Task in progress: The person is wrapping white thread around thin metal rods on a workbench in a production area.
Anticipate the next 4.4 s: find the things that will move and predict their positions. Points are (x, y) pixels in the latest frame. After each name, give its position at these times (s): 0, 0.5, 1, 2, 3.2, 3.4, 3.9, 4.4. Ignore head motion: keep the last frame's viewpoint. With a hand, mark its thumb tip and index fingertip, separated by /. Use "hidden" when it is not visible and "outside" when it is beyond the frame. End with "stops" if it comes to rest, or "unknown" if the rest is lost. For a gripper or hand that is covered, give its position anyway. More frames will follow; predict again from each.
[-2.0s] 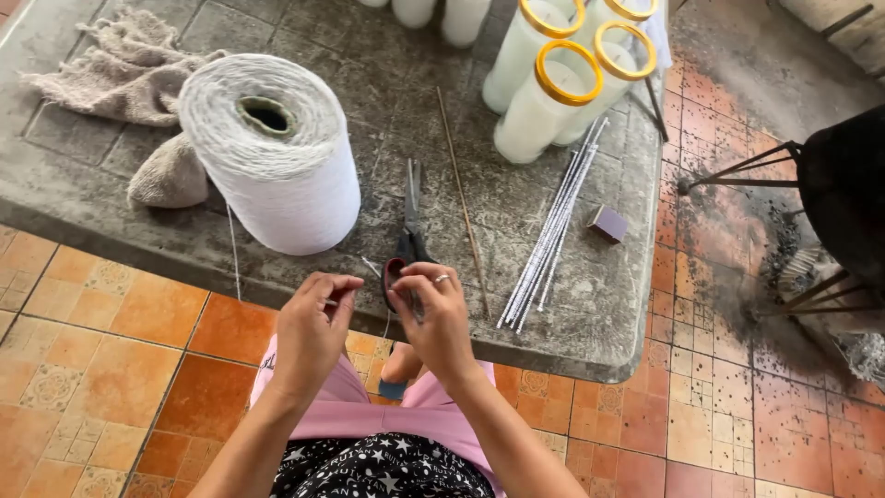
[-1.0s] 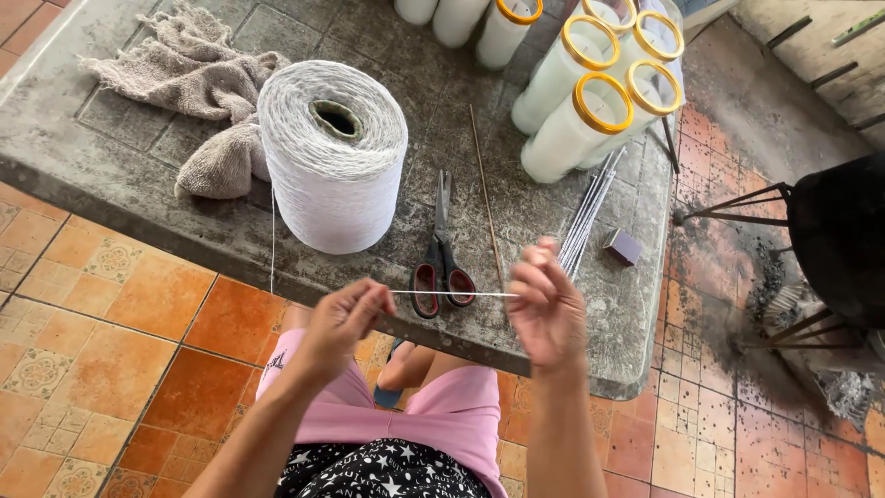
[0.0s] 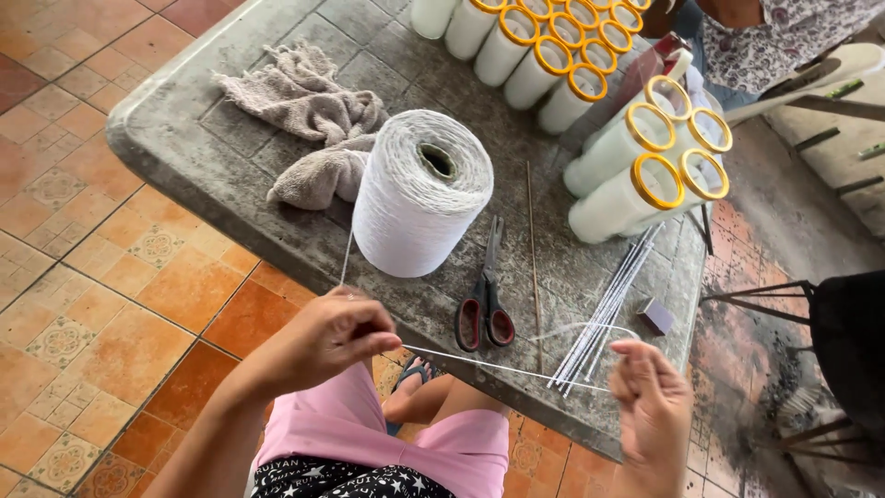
white thread strand: (498, 367) (534, 284) (488, 446) (419, 350) (396, 308) (401, 333) (489, 350) (452, 334)
large white thread spool: (420, 194) (420, 194) (420, 194) (420, 194) (455, 216) (450, 215) (443, 215) (443, 215)
left hand: (393, 338)/(386, 343) (461, 127)/(469, 126) (474, 412)/(535, 407) (368, 221)/(395, 241) (301, 33)/(322, 6) (406, 90)/(425, 82) (503, 469)/(493, 480) (447, 164)/(447, 158)
right hand: (643, 352)/(620, 354) (608, 381)/(586, 381) (540, 434)/(537, 455) (454, 408)/(461, 440) (481, 449)/(490, 473) (479, 447)/(488, 461) (510, 381)/(474, 383) (450, 386)/(453, 416)

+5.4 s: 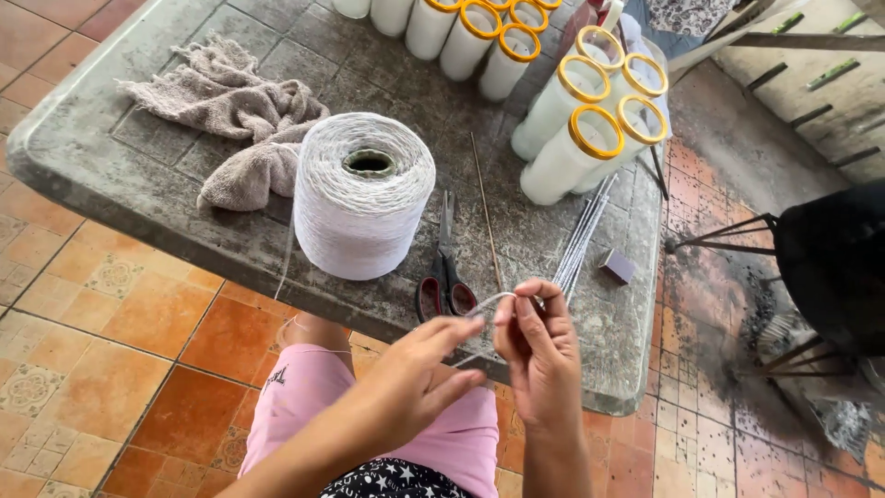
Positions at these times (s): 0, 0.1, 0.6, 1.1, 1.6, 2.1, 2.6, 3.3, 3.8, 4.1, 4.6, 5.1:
red and black scissors: (445, 264) (445, 264) (445, 264) (445, 264) (445, 264) (445, 264) (445, 264) (445, 264) (445, 264) (436, 220) (452, 218) (452, 218)
thin brown rod: (489, 232) (489, 232) (489, 232) (489, 232) (489, 232) (489, 232) (489, 232) (489, 232) (489, 232) (489, 232) (477, 223) (633, 304)
white thread strand: (491, 302) (473, 292) (399, 321) (440, 337) (441, 360) (447, 301) (427, 383) (444, 300) (425, 349) (437, 314) (437, 321) (380, 330)
left hand: (477, 376)/(487, 338) (489, 368)/(500, 321) (306, 321)/(315, 335) (433, 360)/(410, 376) (393, 329)/(394, 300) (444, 311)/(445, 299) (452, 327)/(460, 332) (461, 327)/(468, 332) (438, 305)/(444, 326) (433, 315)/(441, 336) (441, 328)/(453, 314) (482, 324)/(490, 319)
right hand: (521, 304)/(520, 297) (517, 299)/(515, 289) (521, 295)/(522, 278) (444, 334)/(413, 336) (487, 329)/(470, 341) (472, 334)/(453, 343) (450, 346)/(439, 365) (453, 346)/(443, 367) (450, 336)/(446, 311) (426, 289)/(429, 255) (500, 291)/(500, 299) (553, 327)/(547, 317)

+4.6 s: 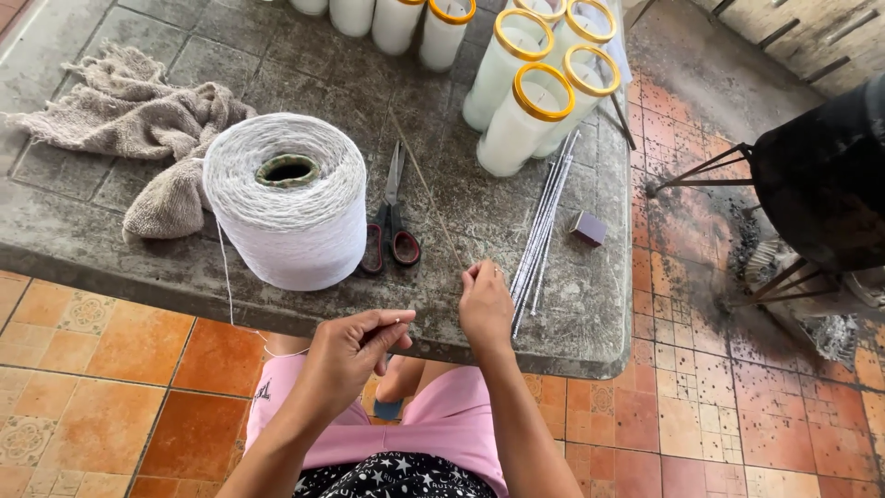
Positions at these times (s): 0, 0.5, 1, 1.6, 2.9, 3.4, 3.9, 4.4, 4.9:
thin brown rod: (434, 206) (601, 271) (618, 298) (605, 343) (592, 346) (594, 346) (596, 354) (591, 352) (590, 349)
white thread strand: (397, 322) (332, 346) (336, 350) (336, 348) (447, 346) stops
left hand: (401, 329)/(414, 312) (441, 319)/(449, 313) (461, 339)/(464, 334) (461, 348)/(463, 344) (449, 351)/(454, 341) (446, 346)/(451, 342) (441, 343)/(445, 341) (435, 339)/(441, 337) (450, 347)/(437, 360)
right hand: (468, 273)/(470, 281) (520, 308)/(512, 298) (470, 353)/(478, 330) (472, 354)/(468, 336) (474, 352)/(465, 354) (474, 351)/(458, 342) (467, 354)/(458, 328) (469, 348)/(457, 345) (475, 348)/(458, 337)

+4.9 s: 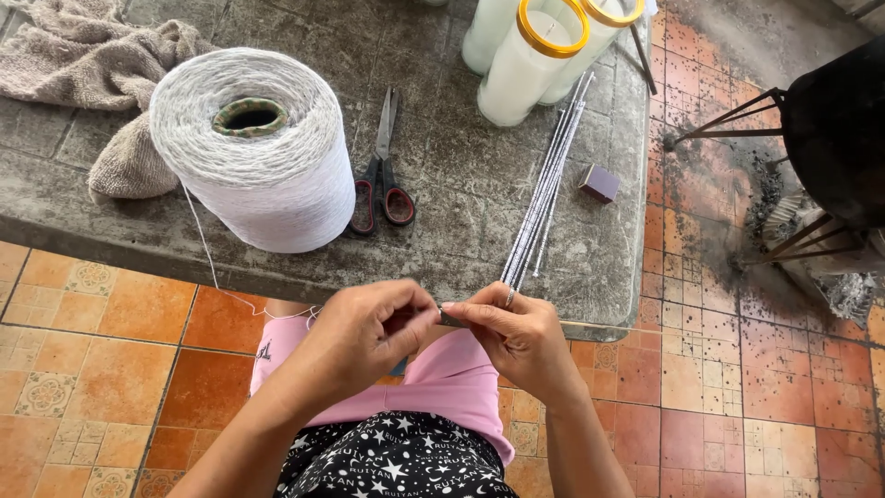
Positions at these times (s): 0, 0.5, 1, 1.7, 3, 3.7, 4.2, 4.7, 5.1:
thin brown rod: (592, 325) (602, 314) (613, 309) (607, 305) (608, 293) (575, 294) (589, 289) (609, 290) (574, 291)
left hand: (438, 320)/(425, 333) (443, 321)/(433, 337) (442, 304)/(435, 320) (446, 351)/(437, 364) (450, 337)/(440, 348) (432, 286)/(432, 308) (442, 293)/(439, 313) (443, 313)/(443, 325) (438, 305)/(437, 318)
right hand: (467, 319)/(448, 308) (459, 323)/(445, 311) (458, 329)/(451, 322) (475, 317)/(461, 306) (475, 311)/(465, 316) (463, 322)/(450, 318) (472, 314)/(455, 314) (480, 310)/(467, 314) (471, 317)/(457, 323)

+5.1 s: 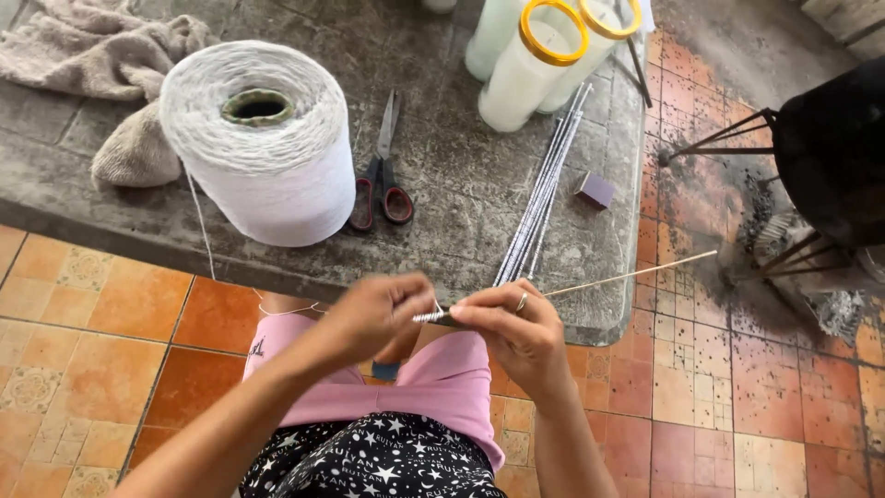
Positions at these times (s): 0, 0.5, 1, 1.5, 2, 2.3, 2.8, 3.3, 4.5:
thin brown rod: (568, 289) (582, 288) (585, 294) (585, 290) (601, 290) (594, 297) (605, 300) (576, 303) (548, 318)
left hand: (434, 300)/(433, 313) (443, 326)/(436, 341) (445, 339)/(436, 354) (448, 344)/(431, 356) (441, 338)/(428, 350) (449, 346)/(437, 364) (451, 357)/(441, 369) (464, 357)/(446, 372) (444, 295)/(425, 320)
right hand: (467, 312)/(453, 318) (464, 308)/(475, 304) (474, 307)/(477, 305) (465, 306)/(467, 305) (458, 318)/(458, 317) (470, 316)/(471, 324) (467, 314)/(472, 321) (465, 321)/(476, 327) (452, 340)/(478, 346)

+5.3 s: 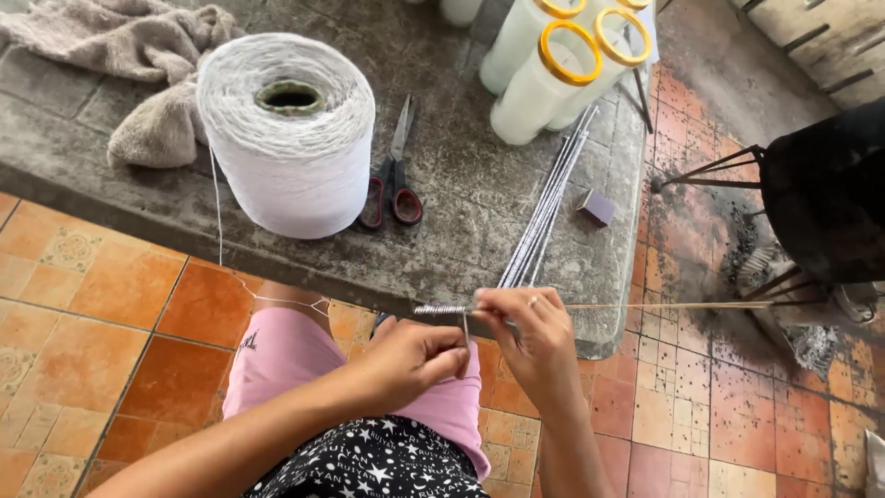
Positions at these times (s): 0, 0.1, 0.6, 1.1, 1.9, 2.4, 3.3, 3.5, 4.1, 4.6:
thin brown rod: (593, 306) (586, 318) (583, 304) (573, 300) (559, 307) (550, 307) (510, 324) (503, 326) (418, 160) (447, 159)
white thread strand: (465, 324) (448, 314) (460, 320) (456, 321) (452, 305) (453, 312) (411, 412) (416, 432) (450, 297) (447, 318)
left hand: (466, 352)/(451, 375) (467, 346)/(447, 363) (462, 346)/(451, 363) (455, 342)/(451, 362) (450, 285)/(442, 306) (453, 294)/(440, 315) (430, 398)/(437, 397) (432, 413)/(436, 412) (446, 297)/(448, 303) (442, 293)/(444, 296)
right hand: (479, 319)/(482, 303) (474, 317)/(469, 309) (476, 310)/(468, 305) (473, 310)/(468, 305) (472, 318)/(467, 313) (466, 329)/(459, 322) (444, 386)/(434, 397) (437, 393)/(449, 396) (443, 315)/(453, 308) (445, 313)/(436, 314)

